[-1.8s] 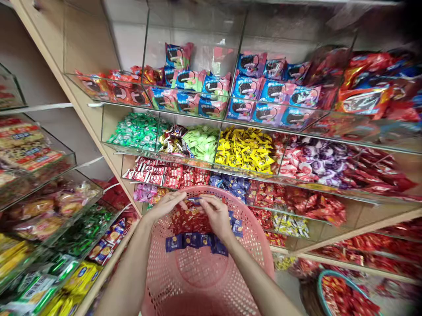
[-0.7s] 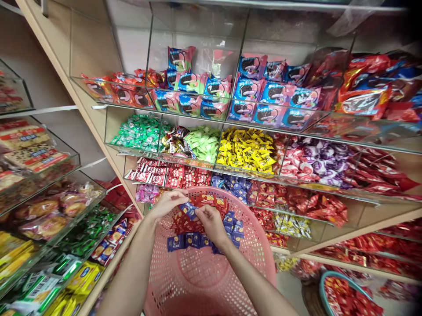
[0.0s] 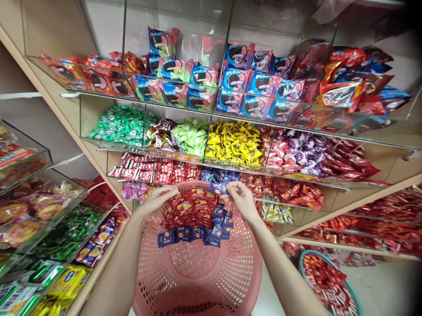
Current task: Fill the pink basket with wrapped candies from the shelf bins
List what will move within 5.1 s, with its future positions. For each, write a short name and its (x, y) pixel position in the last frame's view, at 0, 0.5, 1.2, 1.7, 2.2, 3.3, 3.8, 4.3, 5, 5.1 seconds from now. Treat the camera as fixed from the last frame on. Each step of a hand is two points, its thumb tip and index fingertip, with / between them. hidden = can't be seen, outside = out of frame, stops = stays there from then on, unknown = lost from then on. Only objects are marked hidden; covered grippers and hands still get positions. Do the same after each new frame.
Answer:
pink plastic basket: (196, 255) (196, 256) (196, 249) (196, 234) (196, 227) (198, 229) (197, 233) (198, 237) (198, 244) (199, 245)
blue wrapped candy: hidden hidden hidden hidden hidden hidden hidden (223, 196) (185, 197) (185, 198)
left hand: (177, 192)/(180, 194) (177, 191)/(180, 193) (178, 191)/(180, 193) (177, 191)/(180, 192) (177, 191)/(180, 192) (177, 191)/(180, 194) (176, 191)/(179, 195) (179, 191)/(181, 195) (179, 196)/(177, 203) (179, 196)/(177, 203)
right hand: (227, 185)/(228, 186) (234, 208)/(232, 211) (231, 207)/(225, 202) (232, 184)/(231, 185) (226, 180)/(226, 180) unknown

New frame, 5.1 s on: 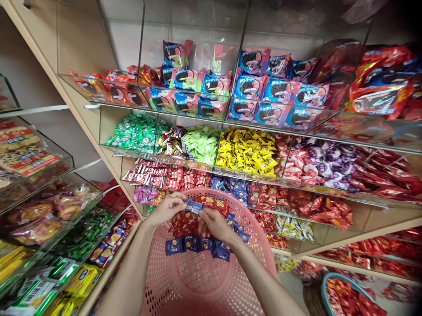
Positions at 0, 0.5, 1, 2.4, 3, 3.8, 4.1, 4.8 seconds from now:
pink plastic basket: (207, 260) (205, 263) (205, 268) (203, 270) (204, 265) (204, 253) (204, 257) (205, 263)
blue wrapped candy: (194, 207) (192, 204) (195, 206) (214, 242) hidden hidden hidden hidden
left hand: (187, 205)/(185, 211) (186, 204)/(186, 211) (186, 203)/(189, 206) (188, 202)/(188, 206) (188, 202)/(186, 207) (188, 201)/(185, 207) (189, 202)/(186, 208) (189, 202)/(190, 204)
right hand: (198, 211)/(198, 221) (199, 209)/(191, 201) (200, 204)/(198, 209) (214, 237)/(215, 239) (203, 264)/(207, 258) (236, 186)/(234, 189) (235, 185)/(233, 187) (224, 204)/(228, 207)

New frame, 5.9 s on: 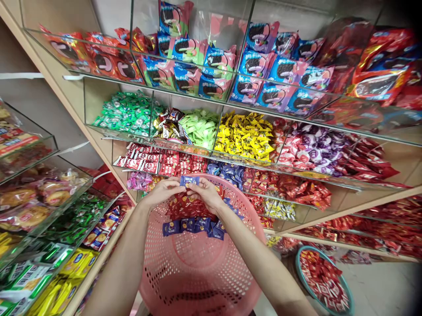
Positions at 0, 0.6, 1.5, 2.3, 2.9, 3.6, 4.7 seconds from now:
pink plastic basket: (201, 248) (201, 245) (202, 250) (199, 243) (199, 238) (201, 229) (201, 243)
blue wrapped candy: (190, 181) (218, 200) (203, 221) hidden hidden hidden hidden
left hand: (185, 189)/(186, 192) (185, 183)/(187, 189) (185, 183)/(188, 188) (184, 183)/(187, 186) (183, 182)/(187, 184) (185, 181)/(186, 182) (185, 189)/(183, 192)
right hand: (189, 185)/(191, 183) (218, 199)/(218, 198) (204, 221)/(202, 218) (205, 223)/(203, 222) (244, 179)/(241, 177) (249, 177)/(246, 179) (197, 190)/(201, 193)

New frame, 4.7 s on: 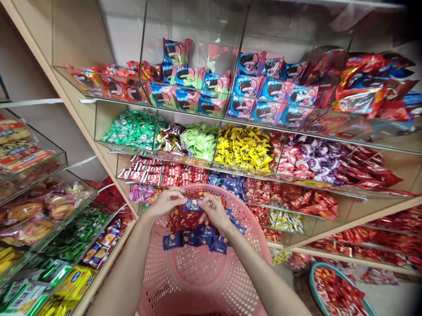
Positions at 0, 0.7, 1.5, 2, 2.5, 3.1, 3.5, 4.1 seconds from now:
pink plastic basket: (203, 257) (203, 265) (200, 252) (204, 242) (205, 233) (204, 254) (202, 255) (202, 260)
blue wrapped candy: (193, 205) (203, 231) hidden hidden hidden hidden hidden hidden
blue wrapped candy: hidden hidden hidden hidden hidden (221, 190) (191, 208) (188, 207)
left hand: (187, 200)/(185, 203) (187, 193)/(190, 195) (187, 194)/(189, 196) (186, 193)/(189, 196) (187, 192)/(189, 195) (188, 193)/(190, 199) (188, 199)/(187, 202) (187, 197)/(185, 201)
right hand: (198, 201)/(203, 204) (204, 226)/(209, 224) (194, 239)/(192, 233) (215, 196)/(216, 202) (224, 175)/(229, 179) (224, 193)/(229, 197) (195, 210)/(201, 212) (196, 207)/(197, 211)

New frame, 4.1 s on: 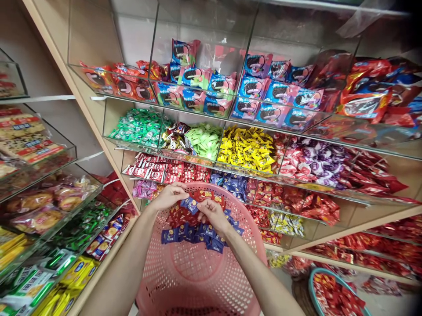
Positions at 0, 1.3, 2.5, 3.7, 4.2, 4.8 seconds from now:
pink plastic basket: (202, 255) (201, 255) (199, 256) (200, 242) (201, 222) (202, 224)
blue wrapped candy: (190, 205) (176, 229) (189, 233) hidden hidden hidden
left hand: (190, 195)/(187, 199) (188, 187)/(192, 191) (189, 187)/(192, 190) (189, 188)/(191, 192) (191, 195)/(188, 198) (191, 190)/(190, 193)
right hand: (198, 204)/(199, 209) (178, 224)/(178, 227) (190, 229)/(194, 240) (209, 212)/(210, 220) unknown

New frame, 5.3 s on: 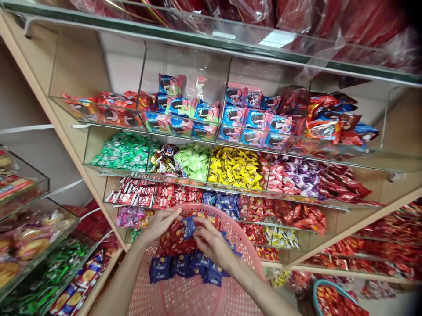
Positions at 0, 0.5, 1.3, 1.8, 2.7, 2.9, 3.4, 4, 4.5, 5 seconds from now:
pink plastic basket: (196, 271) (195, 274) (195, 286) (195, 297) (195, 299) (194, 300) (194, 294) (192, 271) (194, 258) (195, 255)
blue wrapped candy: (189, 226) (181, 232) (177, 231) (179, 229) (182, 228) (183, 227) (194, 256) hidden hidden hidden
left hand: (180, 213)/(183, 220) (181, 221)/(182, 224) (181, 220)/(180, 222) (180, 218)/(181, 218) (180, 221)/(180, 222) (180, 218)/(182, 220) (179, 214)/(183, 218) stops
right hand: (198, 239)/(192, 239) (189, 241)/(185, 240) (184, 234)/(186, 242) (192, 219)/(185, 234) (183, 236)/(182, 217) (185, 235)/(182, 219) (194, 271)/(191, 253) (190, 264)/(192, 251) (235, 207)/(232, 206) (235, 208)/(229, 204)

